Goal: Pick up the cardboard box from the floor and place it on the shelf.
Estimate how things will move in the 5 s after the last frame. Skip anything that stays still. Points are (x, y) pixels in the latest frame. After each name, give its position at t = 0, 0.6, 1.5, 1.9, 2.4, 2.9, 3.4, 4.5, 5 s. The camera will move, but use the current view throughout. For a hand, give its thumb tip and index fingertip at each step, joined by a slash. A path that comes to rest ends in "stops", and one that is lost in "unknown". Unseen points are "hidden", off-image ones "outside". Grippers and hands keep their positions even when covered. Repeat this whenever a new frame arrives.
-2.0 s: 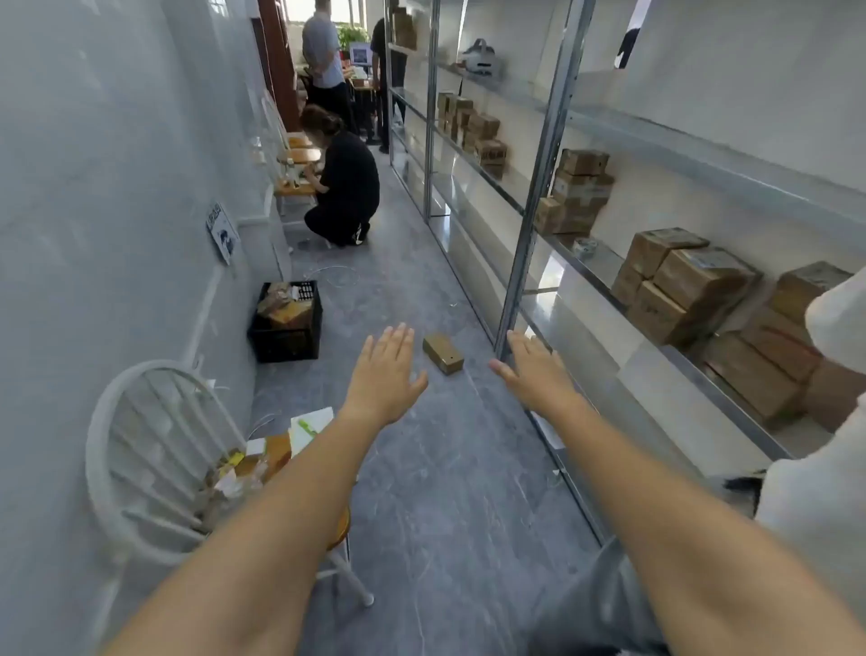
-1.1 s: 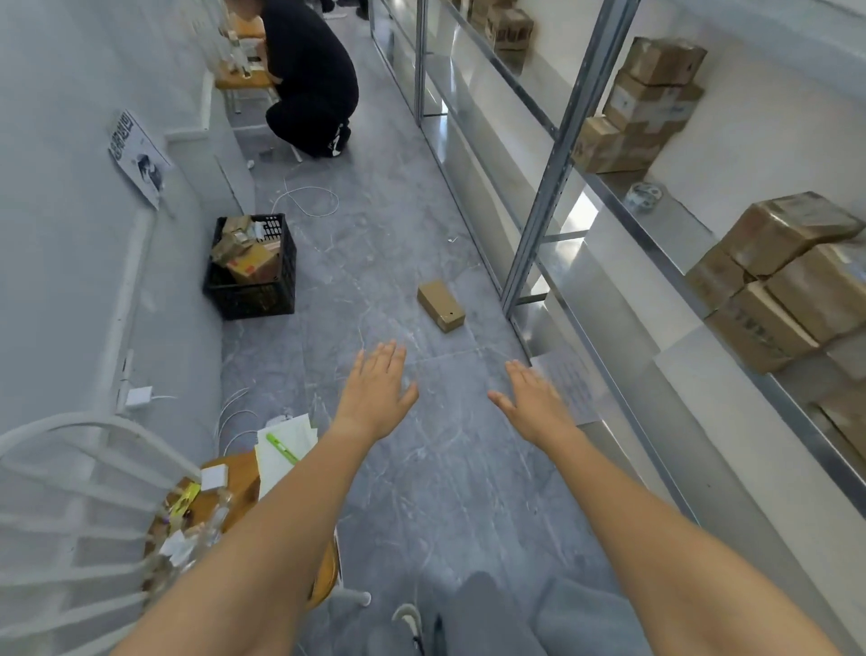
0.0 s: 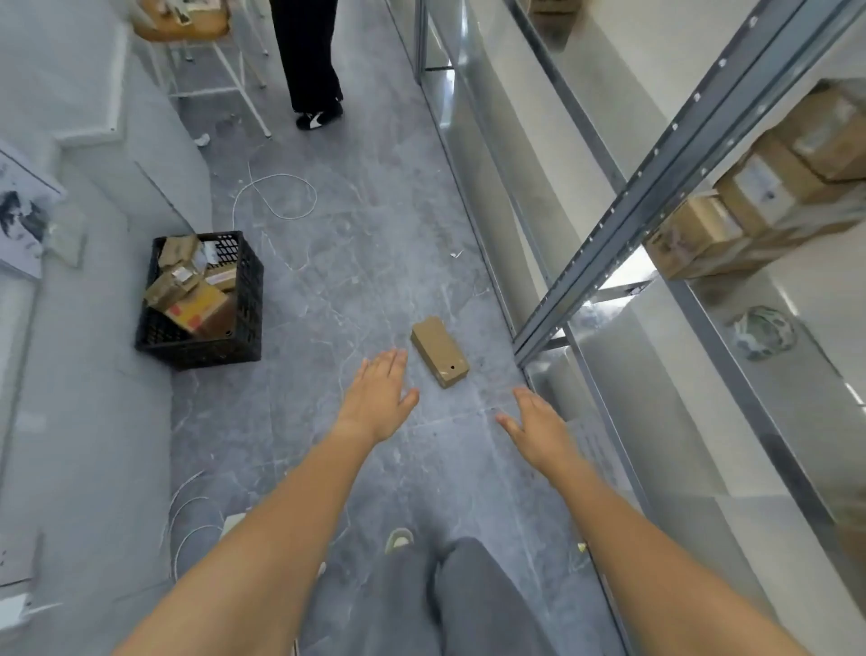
small flat brown cardboard box: (440, 352) (440, 352) (440, 352) (439, 351) (443, 327) (442, 317) (600, 352) (778, 388) (782, 388)
left hand: (414, 383)/(399, 345) (423, 280)/(416, 257) (414, 315)/(410, 306) (430, 323)/(430, 326) (432, 291)/(433, 295) (433, 264)/(438, 264) (583, 280)/(584, 296) (761, 313)/(743, 316) (784, 344)/(778, 346)
right hand: (498, 413)/(516, 388) (486, 320)/(503, 312) (453, 361)/(468, 369) (454, 367)/(459, 374) (466, 347)/(471, 356) (473, 349)/(478, 366) (646, 421)/(641, 428) (859, 446)/(857, 489) (860, 442)/(854, 482)

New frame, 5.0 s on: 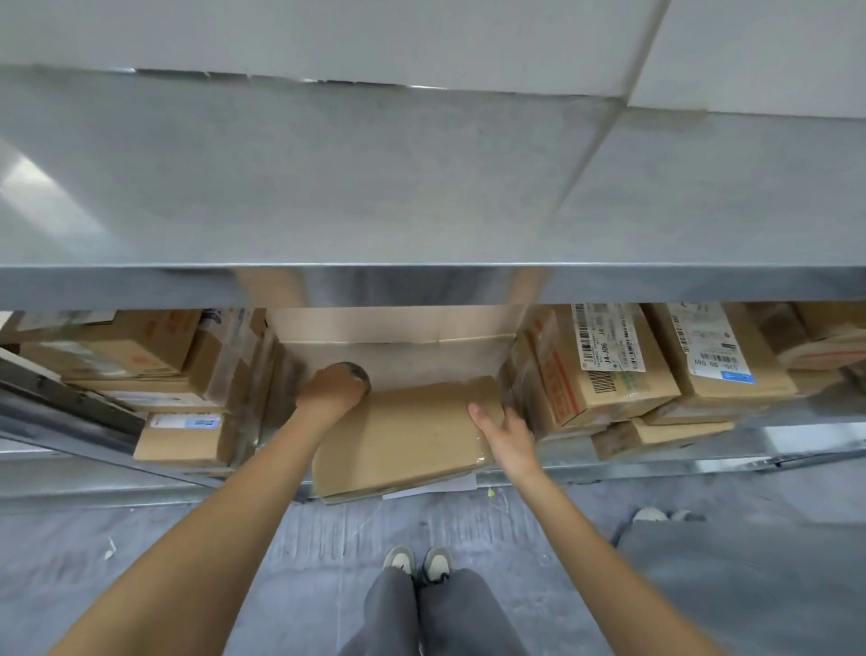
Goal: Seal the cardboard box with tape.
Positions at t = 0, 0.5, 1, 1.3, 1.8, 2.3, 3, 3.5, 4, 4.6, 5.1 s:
small flat brown cardboard box: (409, 438) (404, 431) (354, 404) (339, 425) stops
roll of clear tape: (352, 376) (357, 348) (409, 392) (423, 400) (434, 427) (446, 414) (433, 416) (444, 418) (443, 423) (441, 448) (440, 474)
left hand: (365, 384)/(366, 384) (357, 333)/(351, 349) (418, 398)/(422, 385) (421, 392)/(434, 380) (420, 391)/(451, 394) (457, 428)/(471, 407) (398, 377)/(435, 379) (443, 420)/(430, 355) (427, 400)/(434, 370) (437, 412)/(436, 418) (453, 421)/(441, 411)
right hand: (471, 403)/(498, 400) (467, 398)/(489, 394) (444, 355)/(467, 346) (435, 395)/(437, 357) (440, 431)/(432, 414) (456, 396)/(443, 378) (472, 397)/(457, 374) (468, 413)/(448, 420) (470, 424)/(452, 428) (460, 411)/(446, 378) (452, 427)/(438, 419)

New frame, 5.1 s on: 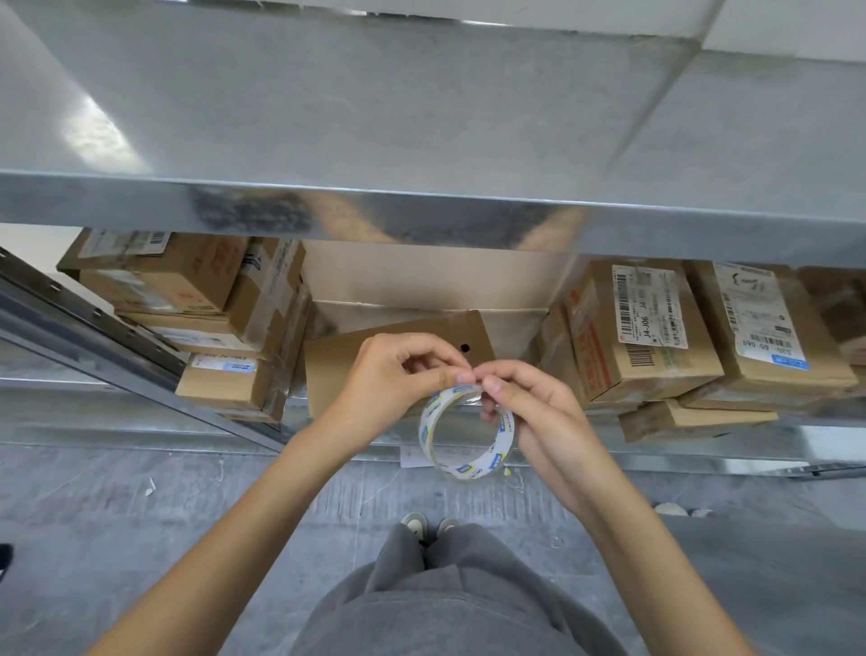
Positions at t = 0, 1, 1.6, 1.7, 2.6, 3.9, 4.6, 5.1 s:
small flat brown cardboard box: (365, 352) (365, 352) (365, 352) (365, 352) (365, 352) (365, 352) (365, 352) (387, 321)
roll of clear tape: (467, 430) (481, 415) (469, 368) (466, 371) (462, 399) (483, 426) (486, 422) (458, 449)
left hand: (484, 377)/(473, 368) (453, 360)/(440, 384) (483, 388)/(486, 404) (482, 391)/(484, 413) (477, 404)/(473, 432) (487, 386)/(496, 411) (486, 383)/(496, 409) (471, 413)/(425, 409)
right hand: (483, 385)/(469, 378) (487, 380)/(487, 380) (490, 344)/(487, 349) (486, 342)/(483, 346) (465, 323)/(476, 319) (457, 301)/(461, 298) (449, 312)/(456, 308) (464, 333)/(467, 330)

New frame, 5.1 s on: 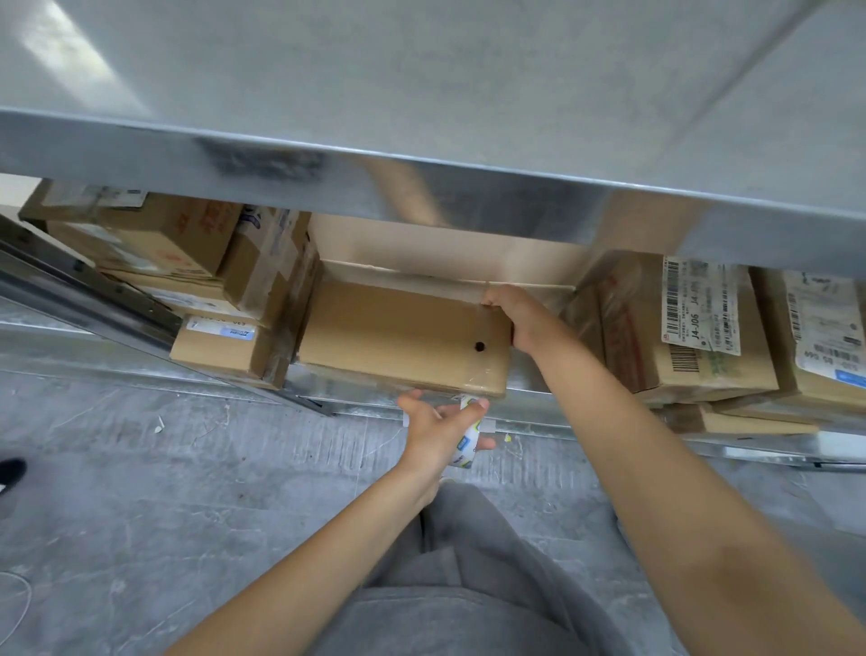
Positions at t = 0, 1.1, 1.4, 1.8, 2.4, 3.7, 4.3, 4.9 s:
small flat brown cardboard box: (406, 338) (416, 328) (415, 327) (415, 327) (410, 336) (430, 323) (429, 325) (425, 331)
roll of clear tape: (467, 434) (417, 432) (417, 434) (417, 433) (421, 416) (441, 387) (419, 403) (416, 407)
left hand: (484, 398)/(435, 388) (416, 356)/(406, 376) (416, 354)/(406, 375) (416, 356)/(406, 376) (447, 435)/(437, 418) (427, 413)/(398, 414) (413, 423)/(374, 422) (421, 427)/(410, 422)
right hand: (482, 308)/(486, 306) (453, 420)/(476, 347) (458, 415)/(453, 368) (455, 423)/(445, 370) (444, 429)/(477, 341) (455, 411)/(490, 344) (454, 411)/(488, 343) (454, 404)/(507, 327)

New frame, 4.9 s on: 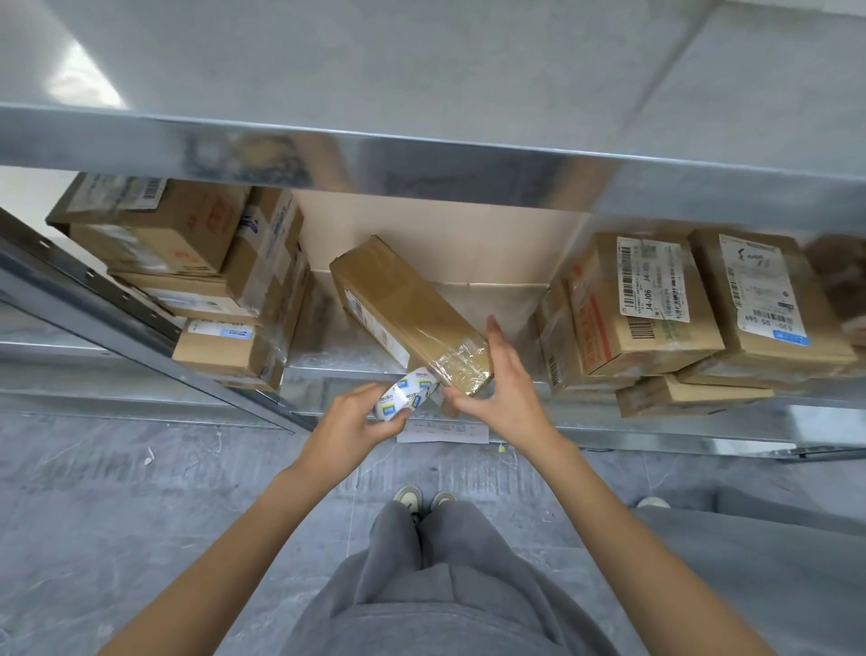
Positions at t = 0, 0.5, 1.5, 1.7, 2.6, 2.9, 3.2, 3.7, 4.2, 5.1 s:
small flat brown cardboard box: (410, 318) (401, 316) (405, 328) (401, 324) (396, 329) (394, 331) (392, 326) (393, 324) (396, 329) (399, 330)
roll of clear tape: (406, 394) (412, 399) (417, 370) (426, 365) (446, 363) (423, 381) (419, 381) (442, 370) (395, 394) (395, 408)
left hand: (411, 410)/(400, 408) (421, 413)/(410, 417) (419, 373)/(396, 362) (419, 370)/(391, 339) (444, 358)/(431, 389) (418, 355)/(402, 394) (414, 350)/(411, 389) (444, 359)/(437, 409) (396, 380)/(378, 428) (393, 391)/(383, 436)
right hand: (441, 388)/(486, 316) (452, 381)/(442, 345) (441, 383)/(462, 336) (440, 378)/(466, 330) (468, 356)/(463, 319) (468, 355)/(461, 325) (439, 386)/(444, 334) (427, 411)/(447, 325) (425, 408)/(447, 324) (424, 406)/(415, 367)

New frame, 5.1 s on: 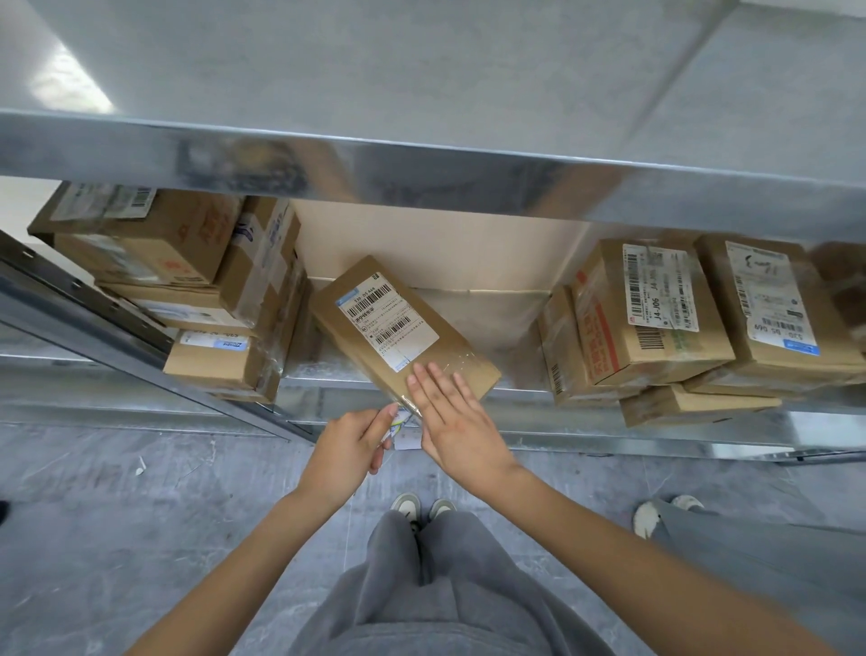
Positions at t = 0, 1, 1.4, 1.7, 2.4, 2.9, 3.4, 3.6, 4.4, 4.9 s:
small flat brown cardboard box: (399, 339) (397, 334) (395, 300) (397, 297) (405, 302) stops
roll of clear tape: (396, 421) (434, 360) (477, 291) (484, 276) (467, 301) (448, 358) (454, 357) (453, 363) (445, 383) (439, 385)
left hand: (394, 403)/(384, 451) (440, 383)/(432, 388) (485, 295)/(464, 332) (491, 268)/(477, 313) (470, 280)/(445, 331) (447, 335)/(428, 387) (457, 321)/(435, 368) (478, 302)/(461, 331) (462, 348)/(463, 353) (460, 355)/(461, 356)
right hand: (425, 418)/(415, 377) (465, 392)/(465, 340) (467, 346)/(470, 307) (456, 353)/(470, 293) (462, 351)/(470, 295) (465, 350)/(476, 280) (476, 354)/(461, 289) (464, 348)/(460, 290) (473, 353)/(462, 287) (471, 359)/(459, 288)

